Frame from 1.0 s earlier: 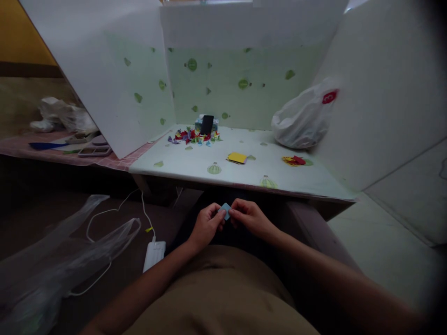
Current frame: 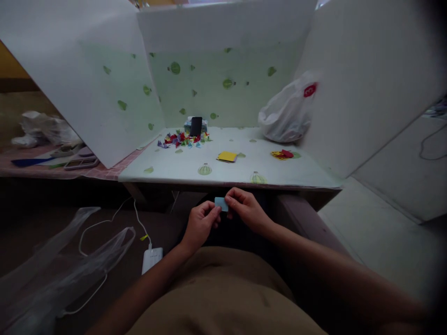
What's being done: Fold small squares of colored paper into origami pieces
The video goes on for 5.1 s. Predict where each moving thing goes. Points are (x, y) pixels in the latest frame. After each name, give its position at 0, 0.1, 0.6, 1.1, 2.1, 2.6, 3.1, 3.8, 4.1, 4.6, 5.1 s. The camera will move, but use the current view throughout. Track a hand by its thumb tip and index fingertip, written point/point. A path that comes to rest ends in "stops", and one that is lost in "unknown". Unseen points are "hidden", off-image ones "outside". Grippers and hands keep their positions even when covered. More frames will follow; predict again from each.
small light blue folded paper: (221, 203) (221, 203) (222, 201) (220, 201) (218, 205) (221, 201) (220, 204) (217, 210) (218, 211) (229, 214) (226, 218)
left hand: (222, 207)/(220, 216) (221, 206)/(219, 215) (224, 206)/(222, 213) (223, 206)/(220, 214) (219, 203)/(217, 208) (224, 200)/(222, 205) (224, 205)/(219, 203) (218, 210)/(214, 206) (219, 211)/(216, 209) (228, 213)/(226, 214) (228, 216)/(224, 216)
right hand: (224, 199)/(228, 205) (223, 199)/(226, 205) (222, 201)/(226, 206) (221, 201)/(226, 206) (221, 204)/(227, 212) (225, 199)/(227, 200) (225, 202)/(227, 201) (221, 209)/(224, 208) (221, 210)/(224, 210) (230, 211)/(233, 213) (226, 217)/(230, 216)

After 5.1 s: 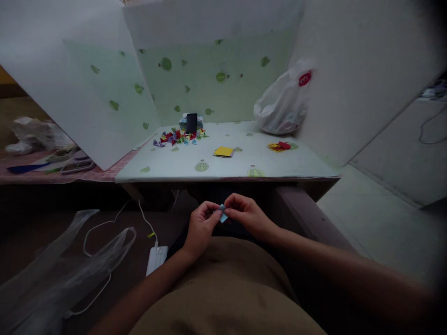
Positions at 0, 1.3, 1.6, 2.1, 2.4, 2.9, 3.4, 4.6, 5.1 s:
small light blue folded paper: (223, 213) (224, 217) (223, 217) (222, 215) (222, 212) (206, 203) (210, 205) (208, 209) (206, 209)
left hand: (224, 210)/(221, 211) (221, 214)/(219, 214) (219, 215)/(218, 215) (219, 210)/(218, 209) (220, 209)/(221, 215) (203, 199)/(206, 207) (205, 204)/(206, 204) (205, 203)/(207, 211) (204, 203)/(206, 210)
right hand: (223, 211)/(226, 210) (224, 213)/(227, 212) (225, 215)/(228, 215) (227, 214)/(227, 215) (226, 212)/(227, 215) (205, 198)/(211, 204) (210, 199)/(216, 206) (208, 204)/(213, 210) (206, 205)/(212, 213)

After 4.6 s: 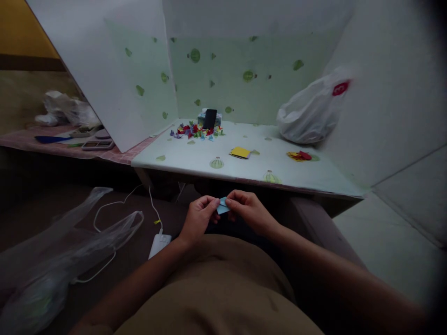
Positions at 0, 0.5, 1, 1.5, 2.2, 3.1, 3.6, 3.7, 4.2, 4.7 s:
left hand: (222, 199)/(221, 207) (220, 199)/(220, 207) (222, 201)/(221, 206) (223, 201)/(222, 206) (225, 200)/(224, 206) (224, 202)/(222, 210) (224, 201)/(223, 206) (224, 201)/(224, 203) (227, 209)/(223, 209) (225, 206)/(219, 200)
right hand: (224, 201)/(228, 208) (223, 201)/(227, 210) (224, 203)/(228, 212) (224, 201)/(228, 210) (225, 202)/(230, 210) (225, 204)/(230, 211) (223, 211)/(228, 214) (224, 206)/(230, 211) stops

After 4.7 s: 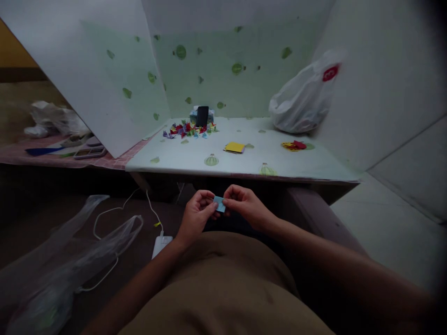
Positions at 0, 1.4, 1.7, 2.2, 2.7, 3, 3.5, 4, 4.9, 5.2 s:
left hand: (220, 203)/(214, 198) (220, 203)/(213, 201) (220, 203)/(212, 200) (220, 203)/(214, 202) (219, 204)/(215, 205) (218, 204)/(215, 202) (214, 202)/(215, 203) (218, 204)/(216, 204) (218, 203)/(217, 205) (220, 206)/(217, 209)

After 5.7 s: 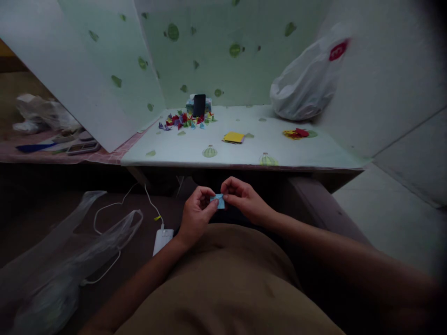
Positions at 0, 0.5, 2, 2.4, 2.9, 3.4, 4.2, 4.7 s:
left hand: (220, 200)/(214, 198) (221, 202)/(214, 198) (219, 197)/(216, 202) (218, 198)/(217, 200) (218, 197)/(217, 202) (218, 200)/(217, 200) (217, 200)/(218, 203) (217, 200)/(215, 209)
right hand: (222, 198)/(226, 195) (220, 199)/(224, 195) (218, 196)/(224, 200) (218, 197)/(224, 201) (219, 198)/(224, 201) (219, 198)/(224, 201) (217, 200)/(223, 204) (216, 202)/(223, 207)

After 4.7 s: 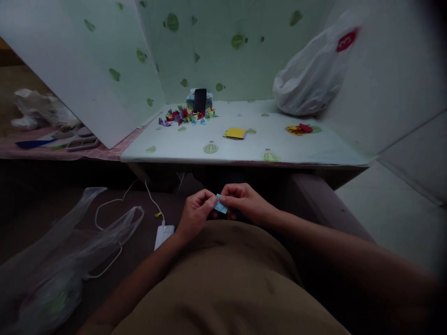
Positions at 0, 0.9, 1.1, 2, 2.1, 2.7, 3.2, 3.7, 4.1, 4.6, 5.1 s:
small light blue folded paper: (221, 204) (220, 194) (220, 194) (219, 196) (219, 196) (218, 196) (218, 195) (218, 195) (218, 198) (218, 198) (218, 203)
left hand: (218, 197)/(216, 206) (220, 198)/(217, 199) (220, 198)/(217, 198) (220, 197)/(215, 199) (221, 197)/(212, 196) (219, 198)/(209, 190) (219, 199)/(212, 192) (219, 198)/(213, 190) (220, 199)/(216, 204) stops

